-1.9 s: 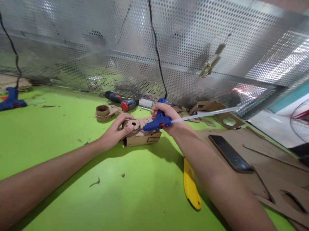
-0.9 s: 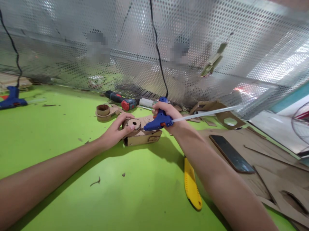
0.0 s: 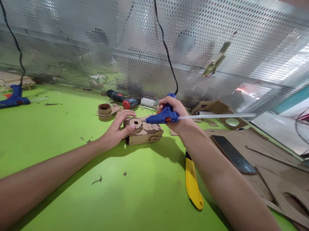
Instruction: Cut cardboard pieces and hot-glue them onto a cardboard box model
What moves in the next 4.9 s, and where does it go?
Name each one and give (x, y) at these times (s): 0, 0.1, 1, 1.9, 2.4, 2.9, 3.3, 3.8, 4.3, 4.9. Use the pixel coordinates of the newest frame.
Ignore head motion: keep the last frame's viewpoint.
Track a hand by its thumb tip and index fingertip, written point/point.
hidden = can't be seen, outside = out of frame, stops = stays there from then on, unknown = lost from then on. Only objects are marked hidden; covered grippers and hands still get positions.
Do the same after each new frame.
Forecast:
blue hot glue gun: (167, 114) (167, 114) (170, 111) (169, 110) (168, 111) (163, 114) (158, 113) (159, 110) (163, 110) (168, 111)
left hand: (136, 123)/(136, 117) (136, 123)/(136, 118) (142, 139)/(148, 129) (143, 136)/(144, 136) (141, 132)/(141, 134) (140, 131)/(142, 133) (140, 131)/(141, 133) (142, 134)/(147, 130) (142, 133)/(143, 134) (136, 127)/(137, 126)
right hand: (159, 101)/(165, 103) (160, 100)/(165, 103) (166, 96)/(171, 100) (165, 89)/(167, 100) (168, 82)/(165, 101) (157, 91)/(159, 105) (158, 91)/(157, 105) (165, 86)/(163, 99) (168, 82)/(167, 96) (171, 78)/(163, 95)

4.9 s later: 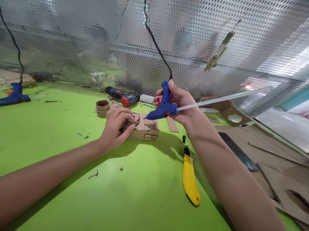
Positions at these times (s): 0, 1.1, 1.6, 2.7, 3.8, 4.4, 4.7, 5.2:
blue hot glue gun: (165, 106) (158, 116) (159, 115) (157, 111) (160, 114) (163, 113) stops
left hand: (133, 123)/(134, 121) (141, 144)/(144, 119) (140, 134)/(139, 117) (130, 113)/(132, 114) stops
right hand: (167, 70)/(160, 89) (155, 79)/(149, 103) (156, 77)/(152, 98) (154, 81)/(153, 98) (150, 91)/(152, 108) (150, 95)/(157, 102) (152, 98)/(157, 104) (151, 98)/(157, 105)

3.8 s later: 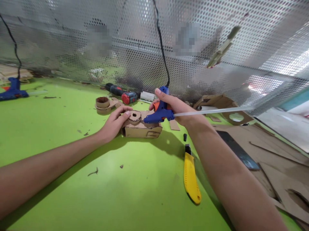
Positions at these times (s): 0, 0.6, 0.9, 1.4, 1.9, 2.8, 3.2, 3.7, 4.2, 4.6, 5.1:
right hand: (152, 87)/(154, 105) (152, 92)/(159, 99) (153, 94)/(159, 101) (153, 95)/(158, 102) (152, 96)/(159, 102) (154, 93)/(160, 99) (155, 92)/(160, 100) (154, 93)/(160, 100) (154, 94)/(160, 101) (155, 97)/(161, 102) (155, 95)/(159, 103)

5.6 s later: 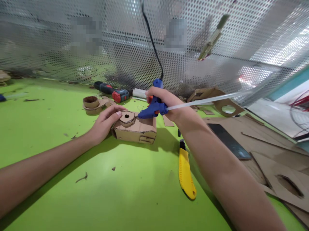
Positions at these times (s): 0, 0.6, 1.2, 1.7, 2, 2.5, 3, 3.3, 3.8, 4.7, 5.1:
blue hot glue gun: (155, 107) (156, 107) (156, 107) (156, 106) (156, 107) (157, 107) (157, 108) (157, 108) (157, 108) (152, 112) (153, 112)
right hand: (144, 91)/(148, 99) (144, 90)/(149, 97) (144, 91)/(150, 99) (144, 91)/(151, 96) (144, 91)/(151, 97) (145, 93)/(151, 98) (144, 94)/(150, 99) (145, 94)/(150, 98) (145, 94)/(150, 98) (136, 97)/(144, 104) (138, 97)/(144, 104)

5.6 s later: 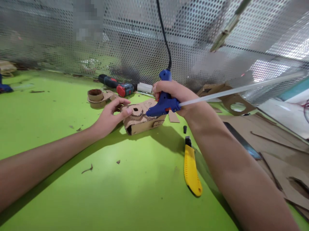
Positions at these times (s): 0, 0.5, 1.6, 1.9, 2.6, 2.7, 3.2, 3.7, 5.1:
blue hot glue gun: (165, 104) (164, 104) (163, 104) (163, 103) (164, 103) (165, 102) (166, 101) (172, 95) (151, 93)
cardboard box model: (143, 117) (143, 118) (143, 118) (143, 118) (143, 117) (143, 117) (143, 117) (141, 114) (112, 85)
left hand: (133, 109)/(130, 105) (133, 110)/(130, 105) (132, 110)/(130, 105) (132, 109)/(130, 105) (133, 109)/(130, 105) (133, 109)/(130, 105) (133, 110)/(130, 105) (130, 107)/(127, 102) (111, 93)/(92, 85)
right hand: (149, 88)/(158, 93) (148, 89)/(157, 94) (147, 87)/(153, 96) (152, 66)/(156, 95) (149, 79)/(157, 87) (149, 79)/(158, 86) (154, 79)/(159, 86) (162, 69)/(165, 82) (152, 91)/(152, 90)

